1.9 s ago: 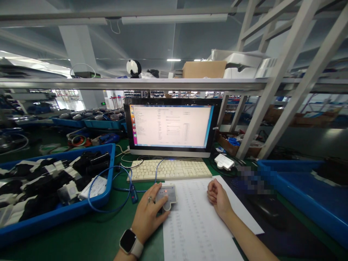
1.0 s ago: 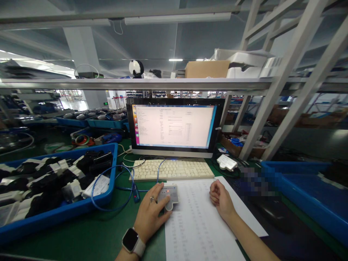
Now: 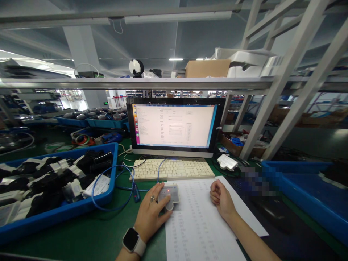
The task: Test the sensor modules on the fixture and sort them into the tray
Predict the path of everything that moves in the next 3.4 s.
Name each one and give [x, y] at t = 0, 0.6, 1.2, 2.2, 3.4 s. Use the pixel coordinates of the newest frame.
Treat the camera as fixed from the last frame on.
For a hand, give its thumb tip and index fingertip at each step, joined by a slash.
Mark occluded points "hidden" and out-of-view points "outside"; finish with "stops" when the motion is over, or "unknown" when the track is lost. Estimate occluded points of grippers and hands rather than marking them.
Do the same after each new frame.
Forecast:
blue cable with test connector: [135, 194] [135, 194] [137, 190] [160, 183] [164, 190]
left hand: [167, 209]/[169, 199] [168, 209]/[170, 196] [142, 193]/[138, 190] [161, 185]/[157, 178] [163, 196]/[165, 188]
right hand: [216, 179]/[214, 190] [216, 179]/[214, 190] [216, 178]/[214, 190] [215, 178]/[214, 189] [255, 200]/[254, 196]

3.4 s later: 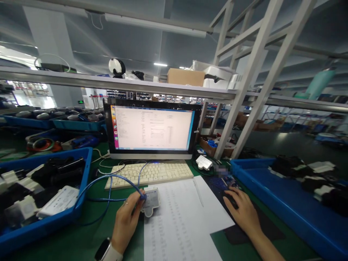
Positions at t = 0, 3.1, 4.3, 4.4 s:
blue cable with test connector: [142, 196] [134, 196] [125, 201] [126, 201]
white pen: [199, 193] [199, 193] [198, 186] [197, 185]
left hand: [142, 202]/[144, 193] [134, 201]/[137, 192] [131, 197]/[130, 191] [131, 197]/[131, 191]
right hand: [225, 195]/[225, 191] [226, 196]/[225, 191] [185, 186]/[187, 188] [185, 188]/[189, 191]

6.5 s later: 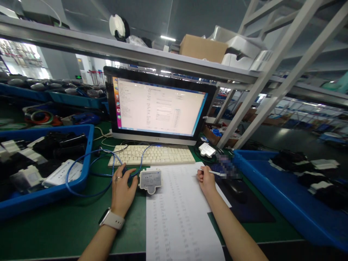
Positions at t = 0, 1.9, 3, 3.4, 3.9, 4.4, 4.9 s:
white pen: [214, 173] [209, 169] [202, 171] stops
left hand: [135, 176]/[135, 170] [147, 188]/[155, 180] [191, 200]/[188, 189] stops
right hand: [200, 166]/[203, 170] [200, 164]/[203, 169] [192, 172]/[195, 175] [192, 171]/[196, 176] stops

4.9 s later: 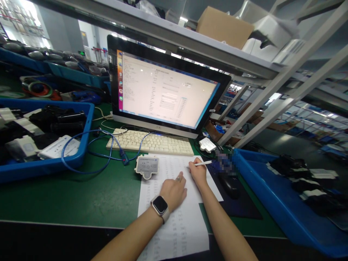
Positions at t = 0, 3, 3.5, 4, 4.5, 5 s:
white sensor module with clear lid: hidden [314, 186] [275, 166] [232, 145] [123, 170] [129, 180]
white pen: [200, 164] [192, 171] stops
right hand: [191, 163]/[195, 168] [305, 187]/[305, 185] unknown

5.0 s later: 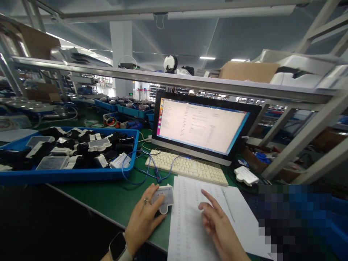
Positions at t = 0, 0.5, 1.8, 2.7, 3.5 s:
white sensor module with clear lid: [164, 196] [165, 184] stops
left hand: [159, 211]/[164, 198] [161, 194]/[166, 186] stops
right hand: [203, 203]/[202, 192] [229, 182]/[225, 187] [226, 185]/[226, 196] stops

